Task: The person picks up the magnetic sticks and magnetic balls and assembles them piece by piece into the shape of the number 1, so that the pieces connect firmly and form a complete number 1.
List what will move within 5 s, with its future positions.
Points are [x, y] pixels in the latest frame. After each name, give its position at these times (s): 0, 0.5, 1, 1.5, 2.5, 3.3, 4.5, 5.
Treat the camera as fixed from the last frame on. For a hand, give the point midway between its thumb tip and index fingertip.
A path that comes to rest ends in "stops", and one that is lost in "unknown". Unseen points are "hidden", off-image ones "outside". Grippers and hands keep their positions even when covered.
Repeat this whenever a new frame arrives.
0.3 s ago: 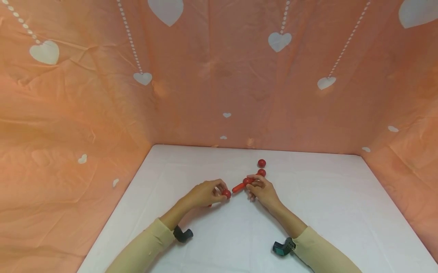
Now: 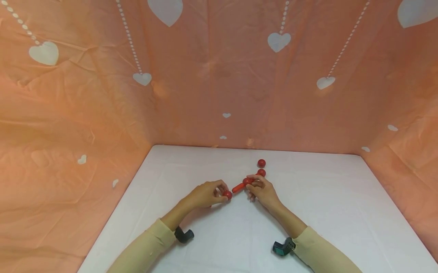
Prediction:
left hand: [225, 197] [227, 196] [226, 196] [224, 195] [211, 197] [203, 204] [204, 206] [210, 209]

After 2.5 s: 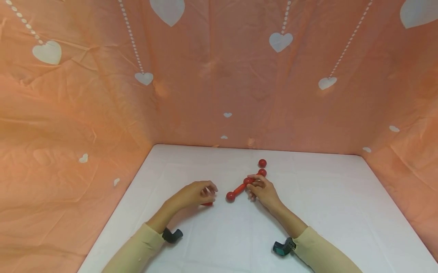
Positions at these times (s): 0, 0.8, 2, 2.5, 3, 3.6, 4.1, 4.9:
red magnetic stick: [207, 204] [206, 202] [207, 203] [211, 204] [216, 205] [220, 204] stops
left hand: [212, 197] [204, 204] [205, 205] [210, 208] [215, 209] [219, 207] stops

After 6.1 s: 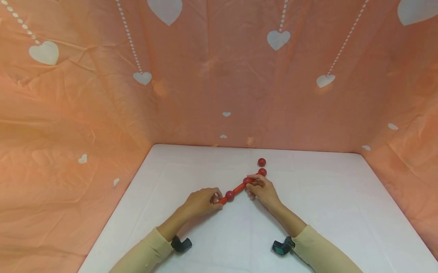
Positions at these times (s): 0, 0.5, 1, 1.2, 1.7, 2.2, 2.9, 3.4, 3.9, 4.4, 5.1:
left hand: [220, 204] [220, 201] [227, 185] [229, 180] [233, 170] [239, 163] [248, 158] [253, 158] [256, 159] stops

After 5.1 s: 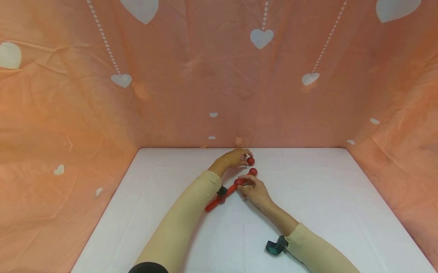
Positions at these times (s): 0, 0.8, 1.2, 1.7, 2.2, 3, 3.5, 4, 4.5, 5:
red magnetic ball: [250, 162] [246, 162] [242, 159] [229, 160] [222, 165] [209, 174] [198, 182] [192, 187] [190, 197] [192, 204]
left hand: [248, 161] [246, 163] [242, 161] [229, 163] [221, 166] [209, 176] [197, 184] [191, 190] [188, 199] [190, 206]
right hand: [236, 183] [236, 183] [235, 183] [234, 183] [235, 183] [235, 184] [235, 185] [240, 185] [227, 192] [213, 202]

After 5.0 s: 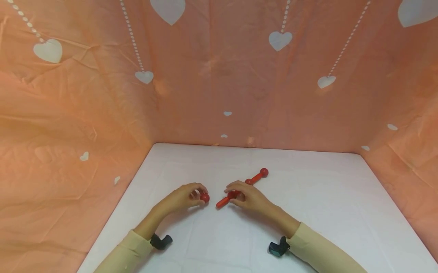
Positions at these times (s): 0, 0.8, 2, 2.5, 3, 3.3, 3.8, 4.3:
red magnetic ball: [231, 195] [231, 195] [231, 195] [232, 196] [234, 196] [236, 196] [239, 196] [242, 196]
red magnetic stick: [222, 202] [222, 202] [222, 202] [222, 202] [224, 203] [228, 204] [233, 205] [239, 207]
red magnetic ball: [205, 198] [208, 205] [212, 209] [212, 209] [216, 210] [219, 212] [227, 215] [237, 220]
red magnetic stick: [257, 178] [257, 178] [257, 178] [256, 178] [257, 176] [256, 175] [254, 172] [249, 170]
red magnetic ball: [264, 173] [264, 173] [264, 173] [263, 172] [263, 171] [261, 168] [258, 165] [251, 162]
left hand: [202, 200] [206, 207] [209, 210] [210, 210] [212, 212] [215, 214] [223, 217] [232, 221]
right hand: [224, 197] [223, 201] [226, 197] [231, 197] [233, 197] [235, 196] [237, 197] [240, 198]

